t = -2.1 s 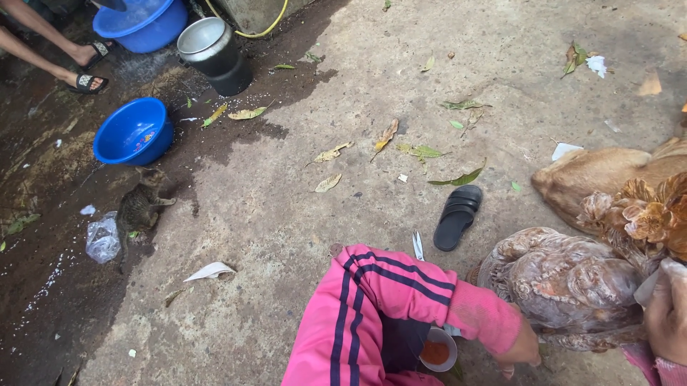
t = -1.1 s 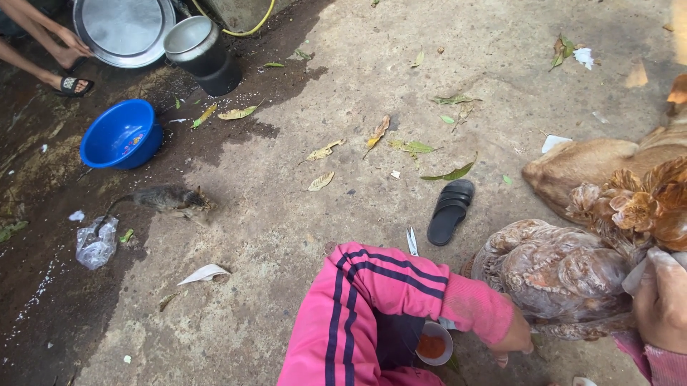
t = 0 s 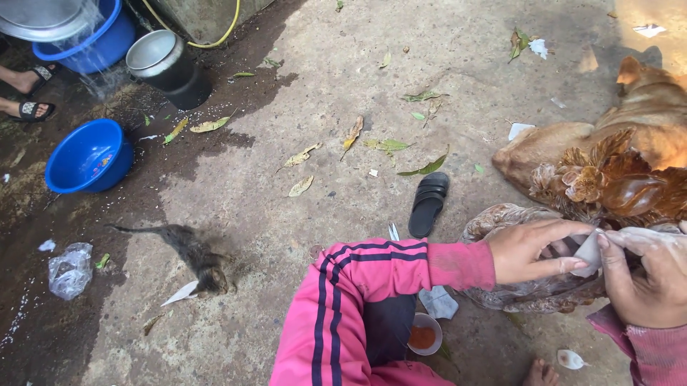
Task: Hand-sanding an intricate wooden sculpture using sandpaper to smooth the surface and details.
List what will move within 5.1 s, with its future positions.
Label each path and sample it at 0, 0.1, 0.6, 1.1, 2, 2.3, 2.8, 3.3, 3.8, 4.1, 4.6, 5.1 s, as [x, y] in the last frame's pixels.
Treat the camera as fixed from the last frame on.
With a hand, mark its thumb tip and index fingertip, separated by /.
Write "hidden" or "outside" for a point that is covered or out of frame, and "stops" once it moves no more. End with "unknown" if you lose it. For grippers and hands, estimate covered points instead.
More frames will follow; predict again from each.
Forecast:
carved wooden sculpture: [574, 223] [574, 223] [570, 222] [594, 246] [596, 244] [625, 257] [626, 247] [615, 240] [609, 243] [600, 244] [608, 246] [614, 244]
small folded sandpaper piece: [588, 253] [587, 253] [579, 246] [540, 232] [606, 246] [686, 244] outside outside outside [682, 279] [609, 230] [643, 225]
left hand: [574, 268]/[587, 230] [578, 271]/[591, 232] [570, 249]/[581, 234] [553, 249]/[540, 211] [605, 251]/[623, 243] [673, 245]/outside outside outside outside [650, 276]/[652, 275] [599, 229]/[596, 235] [631, 224]/[645, 220]
right hand: [604, 238]/[618, 235] [604, 238]/[617, 236] [599, 244]/[614, 239] [642, 261]/[649, 258] outside outside outside outside outside outside outside outside

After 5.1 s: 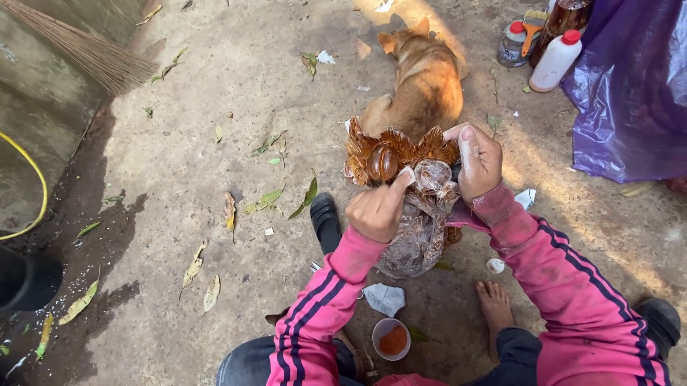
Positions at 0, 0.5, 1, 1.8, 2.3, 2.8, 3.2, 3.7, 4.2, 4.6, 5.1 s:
small folded sandpaper piece: [407, 175] [405, 179] [414, 170] [418, 163] [413, 171] [413, 169] [414, 169] [406, 187] [424, 212] [398, 201] [410, 218]
left hand: [401, 178]/[404, 171] [400, 182]/[403, 172] [402, 177]/[408, 160] [411, 181]/[417, 155] [408, 183]/[412, 183] [415, 179]/[407, 195] [413, 177]/[407, 196] [402, 193]/[401, 207] [423, 212]/[419, 226] [403, 206]/[401, 208] [404, 216]/[413, 204]

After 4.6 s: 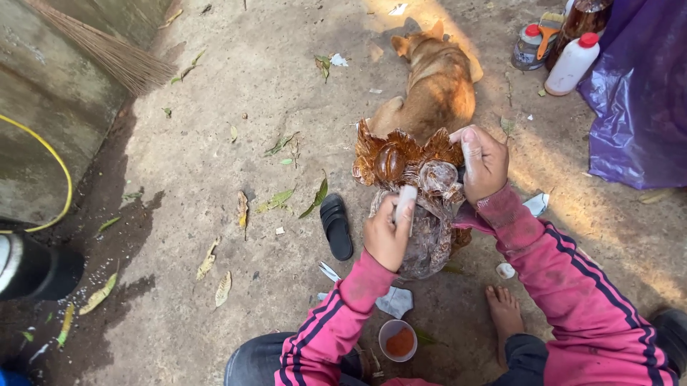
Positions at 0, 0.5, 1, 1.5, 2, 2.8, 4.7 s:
small folded sandpaper piece: [406, 200] [418, 218] [438, 210] [413, 214] [400, 190] [401, 209] [399, 191]
left hand: [410, 205]/[408, 207] [411, 216]/[421, 204] [430, 219]/[431, 214] [410, 214]/[415, 209] [402, 191]/[405, 188] [392, 219]/[396, 211] [396, 191]/[389, 194]
right hand: [469, 131]/[447, 142] [467, 133]/[447, 142] [468, 131]/[447, 143] [468, 131]/[447, 141] [468, 130]/[448, 141] [470, 133]/[450, 142] [475, 133]/[462, 134]

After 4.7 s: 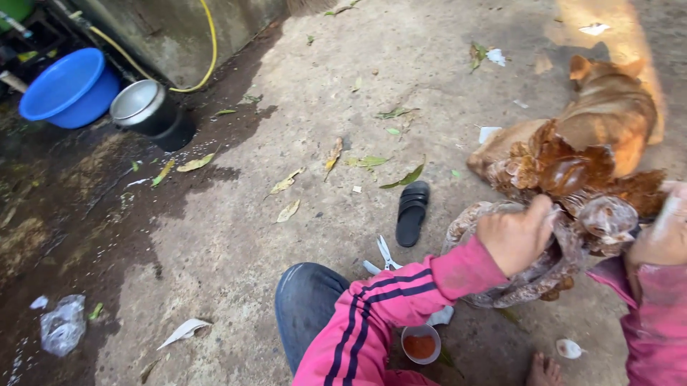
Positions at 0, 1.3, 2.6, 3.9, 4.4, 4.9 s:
small folded sandpaper piece: [554, 212] [550, 203] [526, 228] [548, 234] [529, 238] [551, 242]
left hand: [550, 211]/[539, 209] [535, 206]/[548, 201] [531, 236]/[534, 228] [534, 247]/[550, 226] [516, 249]/[527, 230] [530, 250]/[547, 238]
right hand: [679, 196]/[655, 189] [674, 188]/[642, 190] [678, 185]/[637, 183] unknown

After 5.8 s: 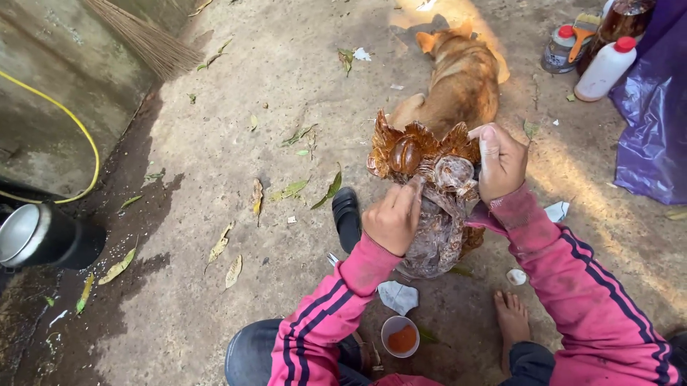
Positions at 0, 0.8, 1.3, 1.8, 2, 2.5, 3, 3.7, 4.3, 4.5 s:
left hand: [416, 187]/[415, 187] [421, 188]/[426, 177] [415, 190]/[419, 169] [413, 192]/[411, 176] [409, 181]/[402, 176] [410, 188]/[405, 169] [411, 180]/[404, 184] [420, 190]/[413, 173] [417, 186]/[410, 184] [412, 191]/[410, 174]

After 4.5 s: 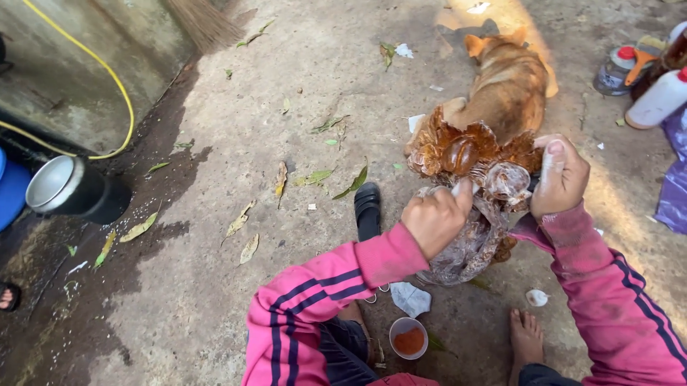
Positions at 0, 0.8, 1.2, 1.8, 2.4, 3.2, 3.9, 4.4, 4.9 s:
small folded sandpaper piece: [462, 188] [470, 217] [472, 218] [431, 189] [435, 183] [438, 185] [442, 186] [439, 186] [443, 192]
left hand: [454, 190]/[456, 172] [447, 229]/[464, 208] [458, 228]/[470, 207] [430, 191]/[444, 179] [432, 193]/[443, 179] [434, 187]/[443, 181] [434, 198]/[447, 187] [433, 186]/[440, 183] [439, 202]/[449, 187]

